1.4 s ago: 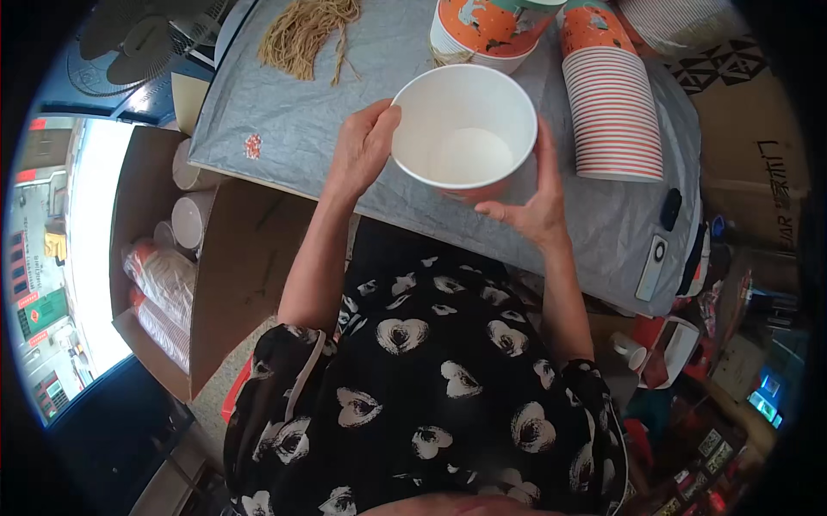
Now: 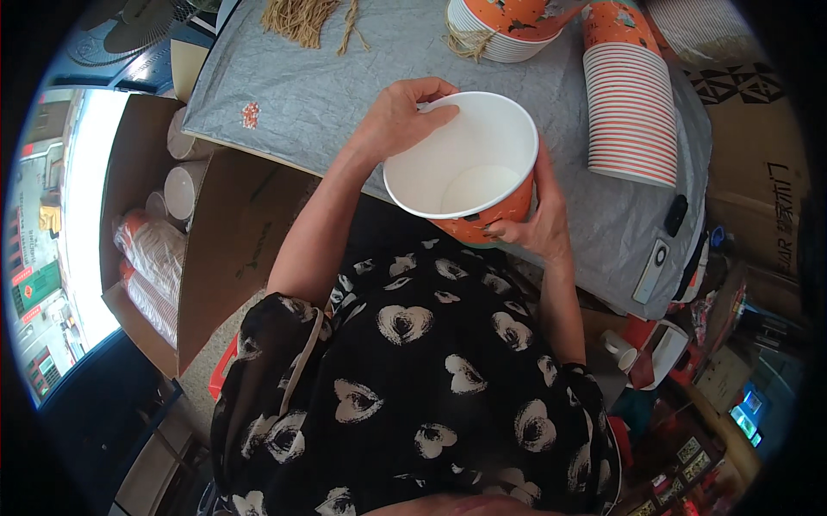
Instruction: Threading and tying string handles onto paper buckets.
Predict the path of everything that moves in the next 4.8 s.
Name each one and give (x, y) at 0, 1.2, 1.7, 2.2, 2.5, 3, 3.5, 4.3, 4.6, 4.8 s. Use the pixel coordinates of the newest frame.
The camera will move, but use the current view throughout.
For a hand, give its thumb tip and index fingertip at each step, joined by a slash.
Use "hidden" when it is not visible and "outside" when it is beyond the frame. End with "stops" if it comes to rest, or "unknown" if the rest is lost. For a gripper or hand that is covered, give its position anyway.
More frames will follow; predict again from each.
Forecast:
orange paper bucket with white interior: (465, 163) (479, 127) (473, 95) (473, 94) (472, 96) stops
piece of tan twine: hidden hidden hidden hidden hidden (349, 30) (346, 91) (437, 198) (439, 205) (434, 202)
left hand: (452, 111)/(456, 103) (353, 72)/(366, 72) (236, 106)/(236, 102) (261, 91)/(256, 86) (343, 42)/(343, 39) (344, 24)/(341, 26) (364, 118)/(358, 116) (456, 248)/(452, 248) (450, 257)/(448, 256) (455, 249)/(464, 245)
right hand: (482, 232)/(526, 126) (483, 196)/(531, 127) (477, 159)/(504, 114) (477, 165)/(509, 125) (477, 166)/(508, 127) (481, 159)/(509, 122) (482, 150)/(510, 115) (463, 243)/(450, 241) (461, 248)/(452, 245) (460, 263)/(454, 265)

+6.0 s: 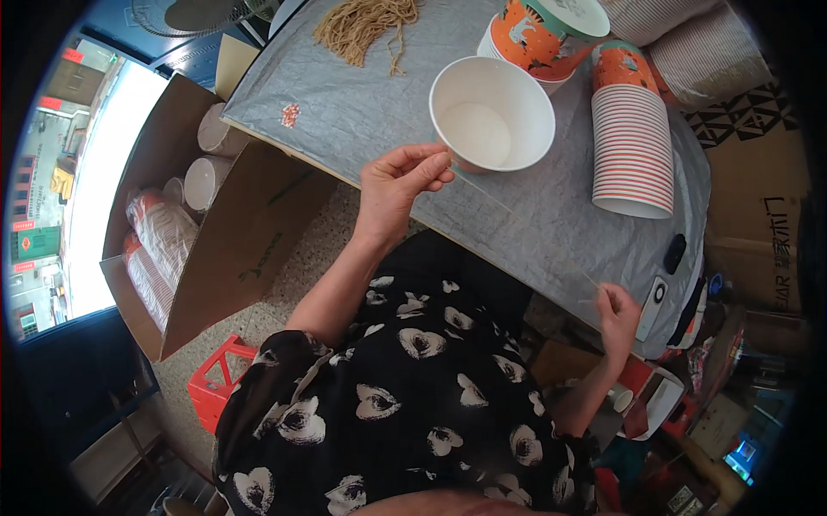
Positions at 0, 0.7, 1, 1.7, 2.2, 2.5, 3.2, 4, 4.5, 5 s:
orange paper bucket with white interior: (491, 115) (491, 115) (491, 115) (491, 115) (486, 119) (486, 127) (476, 116) (478, 147) stops
piece of tan twine: (507, 208) (520, 209) (508, 214) (511, 217) (559, 188) (570, 177) (534, 181) (481, 198) stops
left hand: (440, 158)/(443, 149) (506, 200)/(510, 198) (493, 206)/(505, 206) (481, 210)/(486, 212) (472, 178)/(474, 163) (466, 151)/(467, 144) (456, 174)/(470, 164) (447, 217)/(461, 201) stops
right hand: (603, 289)/(601, 288) (527, 213)/(521, 203) (519, 220)/(519, 216) (541, 216)/(538, 211) (577, 186)/(574, 187) (585, 179)/(583, 179) (553, 180)/(551, 179) (493, 194)/(500, 197) stops

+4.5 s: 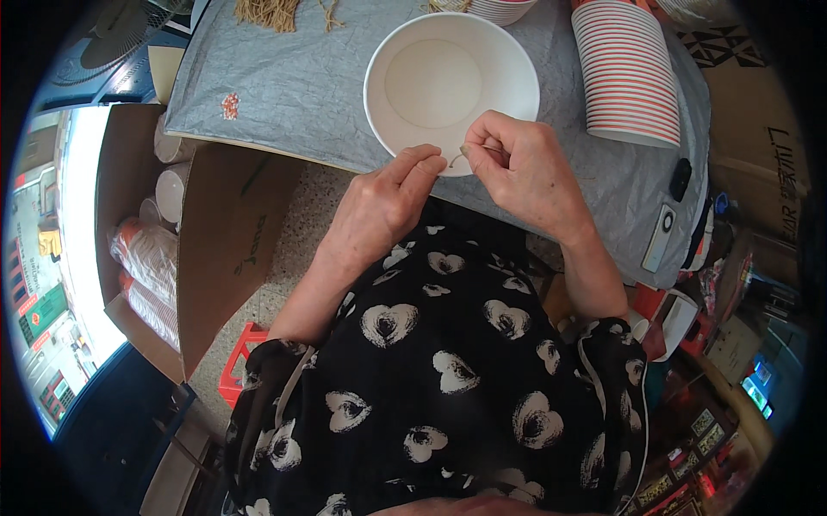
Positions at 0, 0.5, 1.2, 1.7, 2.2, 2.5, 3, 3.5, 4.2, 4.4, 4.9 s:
orange paper bucket with white interior: (448, 92) (447, 89) (446, 90) (445, 91) (444, 81) (428, 62) (449, 57) (424, 46) stops
piece of tan twine: (457, 156) (456, 157) (458, 156) (457, 160) (462, 135) (478, 95) (495, 104) (469, 131) (497, 160) (500, 169) (487, 161)
left hand: (424, 181)/(437, 161) (427, 177)/(435, 158) (428, 177)/(435, 160) (429, 178)/(442, 158) (431, 169)/(448, 156) (439, 135)/(451, 125) (459, 129)/(470, 116) (428, 119)/(440, 100) (492, 165)/(489, 163) (486, 171)/(490, 166) (460, 127)/(460, 122)
right hand: (474, 148)/(480, 151) (475, 148)/(480, 151) (474, 149)/(480, 154) (471, 153)/(479, 155) (464, 142)/(459, 124) (501, 123)/(511, 90) (474, 127)/(480, 125) (489, 164)/(490, 163) (517, 165)/(502, 166) (505, 176)/(501, 173) (504, 183)/(509, 180)

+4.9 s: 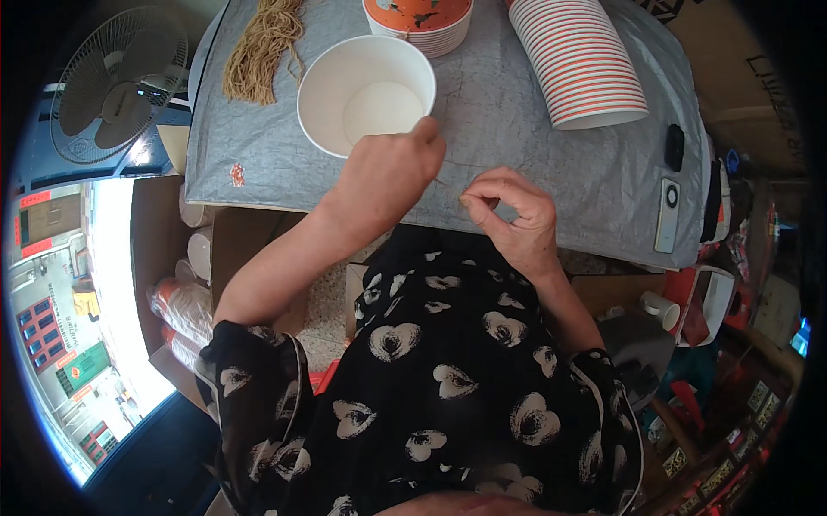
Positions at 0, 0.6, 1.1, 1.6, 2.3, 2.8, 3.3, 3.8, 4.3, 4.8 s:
piece of tan twine: (447, 184) (452, 149) (443, 149) (438, 155) (435, 162) (425, 149) (423, 148) (429, 155) (432, 158) (433, 167)
left hand: (419, 160)/(417, 155) (440, 142)/(458, 155) (424, 156)/(433, 156) (419, 165)/(426, 160) (424, 172)/(418, 157) (406, 158)/(407, 151) (414, 154)/(417, 151) (420, 160)/(424, 155) (424, 168)/(428, 160) (425, 173)/(427, 165)
right hand: (466, 201)/(469, 197) (469, 142)/(468, 145) (462, 137)/(462, 145) (458, 135)/(458, 142) (439, 145)/(435, 154) (443, 140)/(434, 136) (434, 164)/(433, 152) (436, 157)/(436, 159) stops

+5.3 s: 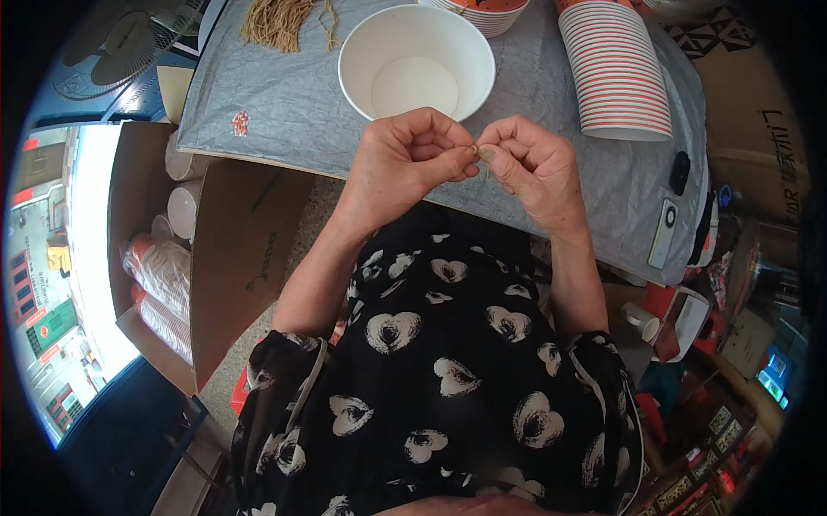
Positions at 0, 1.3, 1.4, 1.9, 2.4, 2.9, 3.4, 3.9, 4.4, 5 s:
piece of tan twine: (476, 150) (476, 142) (477, 140) (478, 138) (476, 137) (478, 136) (474, 122) (491, 109) (497, 116) (495, 104)
left hand: (470, 152)/(467, 146) (466, 146)/(467, 142) (467, 144)/(468, 140) (466, 140)/(469, 137) (465, 137)/(467, 138) (467, 141)/(472, 136) (459, 125)/(466, 126) (454, 107)/(460, 111) (467, 104)/(470, 104) (469, 93)/(469, 100)
right hand: (485, 150)/(482, 147) (483, 140)/(478, 144) (485, 138)/(480, 142) (489, 134)/(480, 138) (491, 129)/(481, 131) (491, 133)/(481, 134) (476, 135)/(479, 122) (509, 112)/(506, 107) (524, 87)/(496, 98) (513, 117)/(519, 93)

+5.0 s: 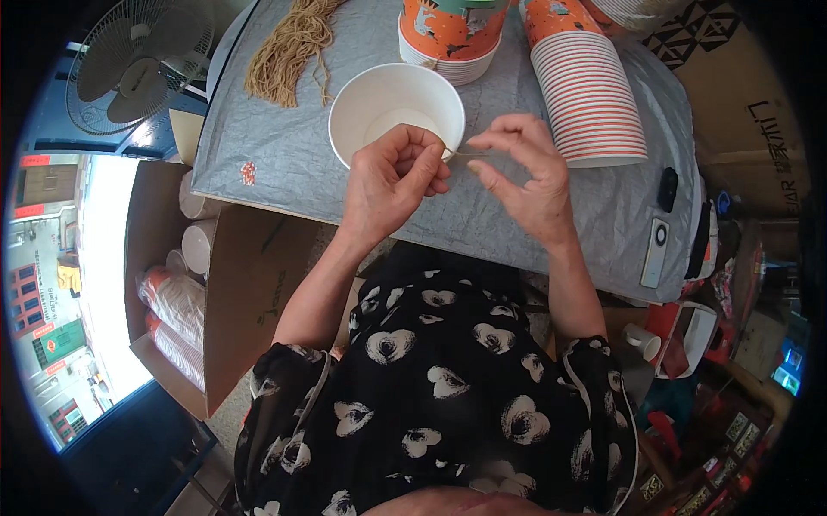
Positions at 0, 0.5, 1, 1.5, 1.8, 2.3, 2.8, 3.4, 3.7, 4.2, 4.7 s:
piece of tan twine: (463, 155) (457, 163) (464, 165) (459, 175) (465, 170) (483, 169) (492, 167) (476, 166) (475, 174) (464, 181) (455, 159)
left hand: (438, 148)/(440, 153) (450, 153)/(450, 156) (445, 154)/(446, 156) (445, 157)/(447, 159) (448, 162)/(450, 164) (466, 154)/(480, 159) (469, 164)/(478, 175) (456, 176)/(457, 170) (457, 182)/(461, 172) (452, 181)/(448, 171) (437, 165)/(439, 163)
right hand: (479, 165)/(481, 143) (462, 174)/(467, 163) (477, 176)/(475, 158) (472, 190)/(467, 175) (485, 164)/(477, 164) (503, 163)/(496, 170) (508, 163)/(511, 165) (494, 153)/(493, 159) (486, 151)/(478, 154) (466, 162)/(461, 168) (472, 178)/(474, 160)

